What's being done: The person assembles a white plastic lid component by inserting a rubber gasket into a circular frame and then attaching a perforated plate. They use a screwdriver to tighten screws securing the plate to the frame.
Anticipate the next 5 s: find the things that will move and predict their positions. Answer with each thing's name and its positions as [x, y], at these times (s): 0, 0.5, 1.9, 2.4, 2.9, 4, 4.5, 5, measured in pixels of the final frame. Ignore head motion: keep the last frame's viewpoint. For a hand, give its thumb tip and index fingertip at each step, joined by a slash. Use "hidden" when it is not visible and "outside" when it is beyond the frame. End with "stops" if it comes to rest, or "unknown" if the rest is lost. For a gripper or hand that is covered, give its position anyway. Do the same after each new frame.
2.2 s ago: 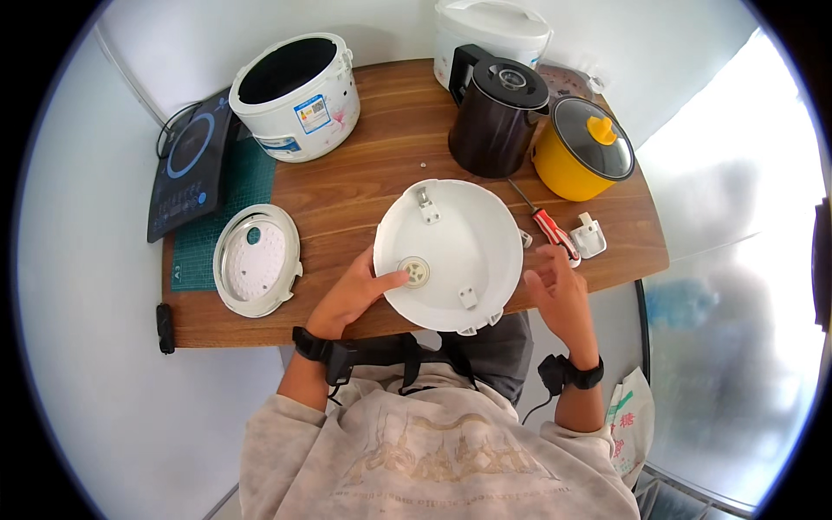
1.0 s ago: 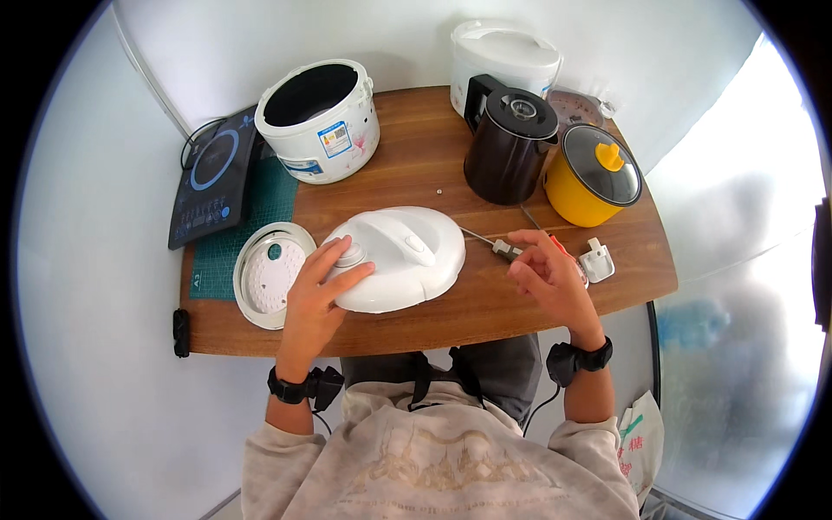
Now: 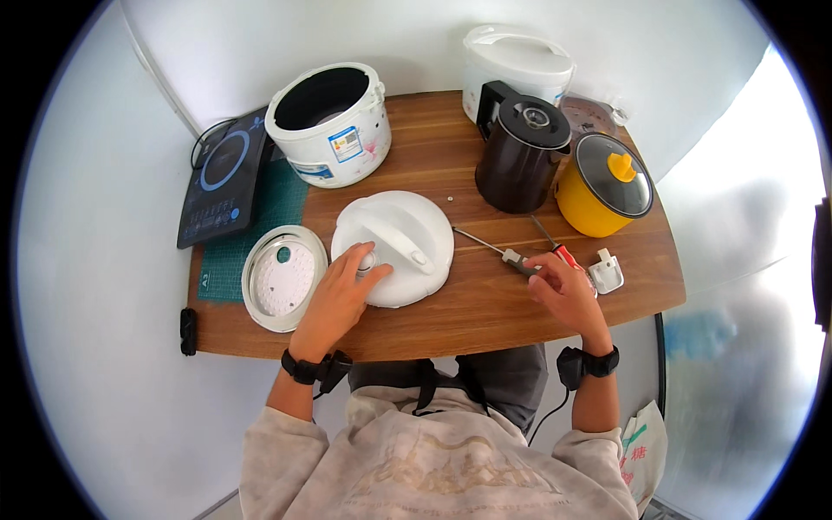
white plastic cooker lid with handle: [393, 247] [394, 250] [390, 252] [391, 249] [379, 262] [218, 208] stops
left hand: [355, 301]/[385, 269] [360, 304]/[389, 272] [236, 294]/[229, 283] [245, 278]/[247, 281] [264, 277]/[275, 273] [199, 244]/[206, 237] [209, 240]/[220, 239] [236, 276]/[244, 277]
right hand: [532, 280]/[528, 267] [534, 289]/[530, 276] [520, 302]/[519, 278] [409, 264]/[410, 236] [412, 277]/[408, 241] [411, 295]/[391, 249] [359, 266]/[365, 248] [322, 254]/[334, 247]

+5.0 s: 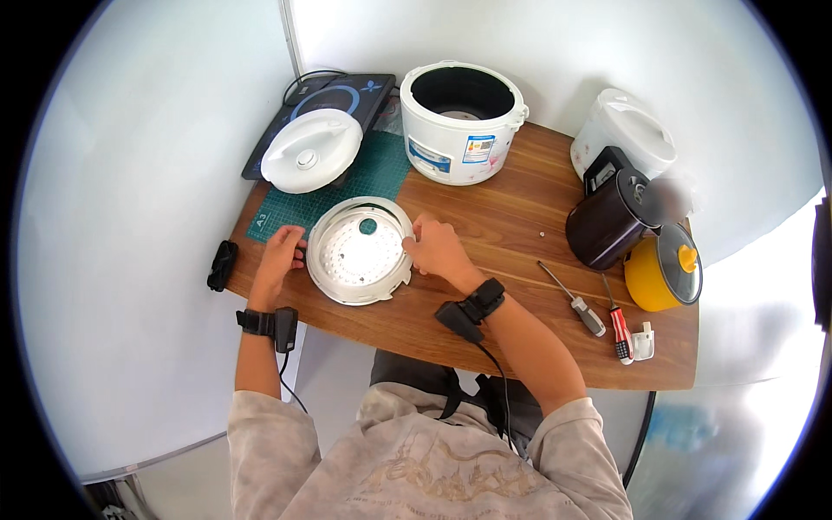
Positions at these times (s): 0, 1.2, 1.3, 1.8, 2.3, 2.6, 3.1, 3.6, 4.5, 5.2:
white plastic ring frame: [360, 251] [360, 251] [360, 251] [362, 250] [419, 261] [494, 303] [497, 306] [508, 307] stops
translucent rubber gasket: [360, 250] [423, 236] [459, 236] [497, 257] [568, 283] [630, 313] [587, 341] [575, 323] [582, 328] [537, 321]
left hand: [298, 229]/[304, 232] [314, 234]/[305, 223] [317, 236]/[305, 224] [315, 232]/[307, 222] [358, 242]/[352, 227] [450, 274]/[440, 261] [456, 283]/[445, 267] [478, 292]/[476, 270] [502, 327]/[503, 310] [462, 298]/[462, 282]
right hand: [403, 240]/[415, 238] [452, 224]/[446, 221] [492, 225]/[487, 222] [531, 261]/[527, 260] [575, 291]/[575, 283] [623, 330]/[631, 315] [596, 330]/[608, 325] [585, 304]/[593, 301] [582, 317]/[591, 317] [581, 312]/[585, 316]

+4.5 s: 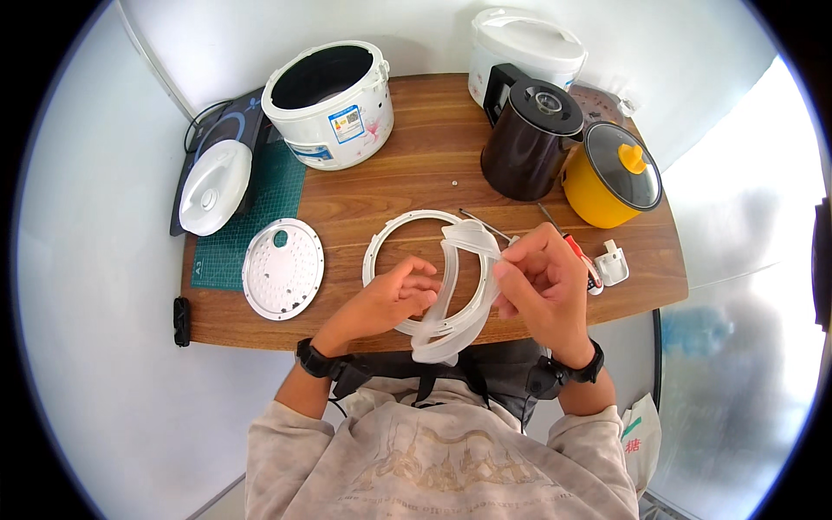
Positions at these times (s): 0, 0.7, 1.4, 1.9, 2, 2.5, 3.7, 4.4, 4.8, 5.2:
translucent rubber gasket: [462, 290] [446, 284] [425, 287] [426, 280] [425, 278] [426, 270] [421, 261] stops
left hand: [433, 296]/[434, 277] [385, 278]/[380, 262] [378, 274]/[386, 253] [377, 265]/[381, 243] [378, 264]/[383, 244] [382, 269]/[380, 250] [383, 309]/[388, 289] [391, 295]/[393, 286] stops
right hand: [497, 266]/[509, 263] [507, 257]/[516, 260] [469, 273]/[473, 275] [472, 258]/[475, 258] [468, 258]/[470, 254] [468, 256]/[474, 241] [458, 296]/[460, 289] [463, 294]/[457, 287] [461, 298]/[456, 290] [437, 310]/[451, 291]

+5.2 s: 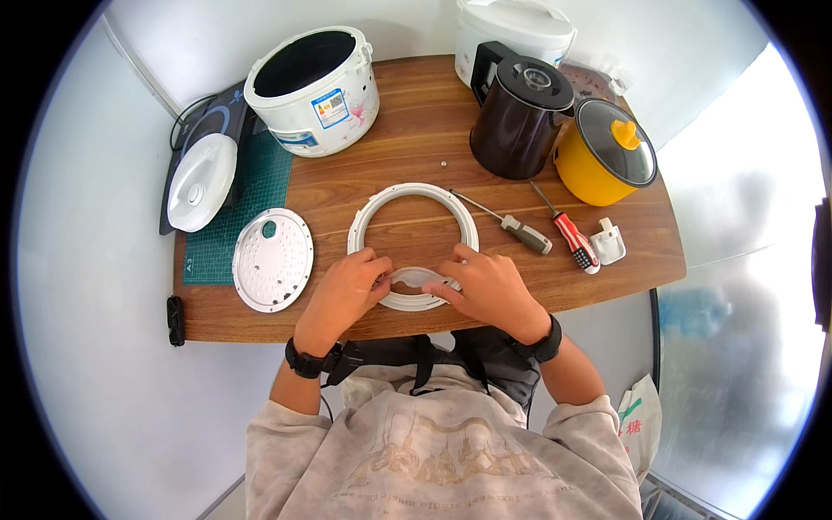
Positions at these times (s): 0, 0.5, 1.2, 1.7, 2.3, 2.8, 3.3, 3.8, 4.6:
left hand: [386, 282]/[385, 277] [390, 286]/[402, 267] [398, 295]/[387, 285] [405, 293]/[391, 287] [398, 290]/[398, 281] [381, 295]/[386, 291] [375, 300]/[397, 290] [397, 302]/[404, 291] [399, 312]/[401, 304]
right hand: [430, 294]/[444, 274] [426, 295]/[430, 281] [427, 291]/[434, 284] [429, 277]/[429, 268] [436, 285]/[435, 271] [434, 290]/[432, 284] [438, 289]/[427, 282] [443, 297]/[436, 292] [444, 306]/[448, 298]

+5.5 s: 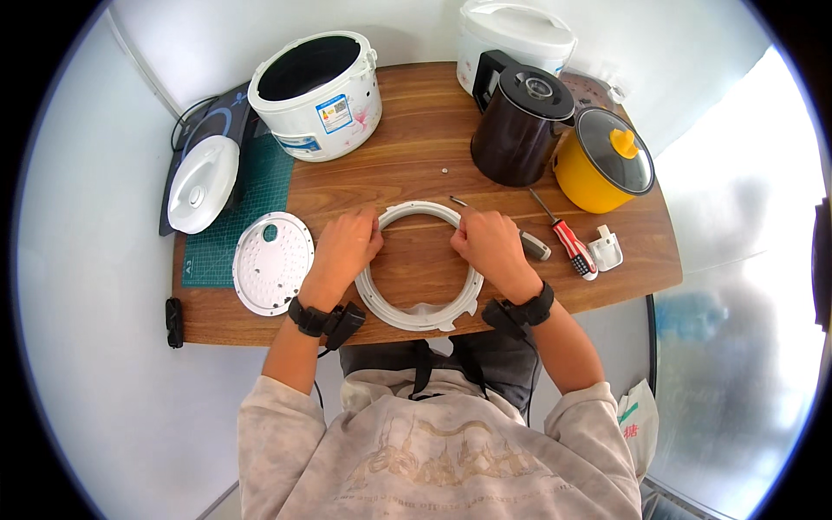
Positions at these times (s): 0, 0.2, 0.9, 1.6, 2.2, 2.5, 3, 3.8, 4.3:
left hand: [374, 233]/[370, 227] [375, 234]/[369, 230] [386, 221]/[377, 215] [407, 215]/[402, 206] [410, 221]/[409, 211] [409, 217]/[408, 212] [407, 217]/[409, 211] [412, 222]/[413, 208] [377, 242]/[379, 221]
right hand: [462, 231]/[470, 230] [461, 230]/[469, 230] [450, 219]/[463, 219] [443, 217]/[458, 222] [450, 223]/[449, 216] [449, 221]/[451, 216] [447, 222]/[451, 213] [449, 221]/[457, 211] [475, 258]/[490, 256]

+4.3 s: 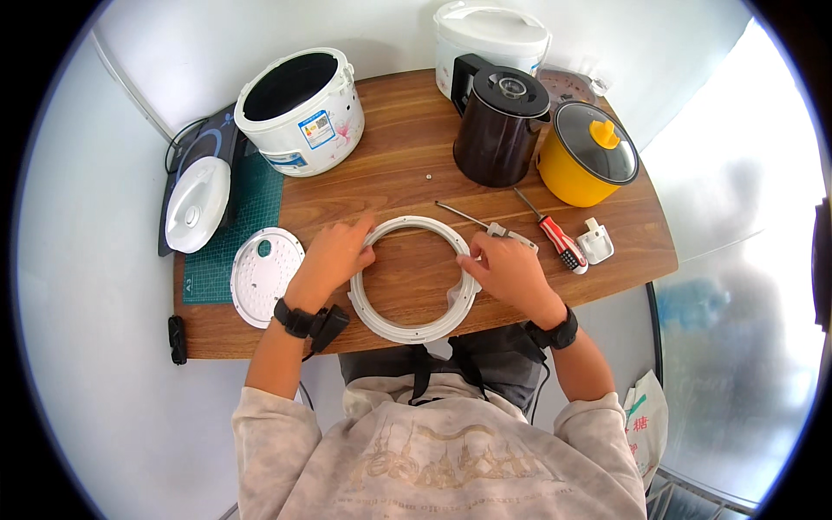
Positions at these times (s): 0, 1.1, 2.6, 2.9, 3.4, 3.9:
white plastic ring frame: [413, 279] [411, 296] [427, 307] [427, 307] [420, 290] [411, 273]
translucent rubber gasket: [413, 279] [411, 296] [427, 307] [427, 307] [420, 290] [411, 273]
left hand: [367, 251]/[367, 230] [362, 301]/[351, 282] [390, 271]/[382, 255] [394, 269]/[388, 251] [376, 260]/[371, 245] [357, 263]/[349, 254]
right hand: [463, 260]/[478, 257] [452, 277]/[459, 252] [453, 269]/[461, 257] [456, 265]/[460, 254] [464, 271]/[468, 253] [462, 290]/[461, 274]

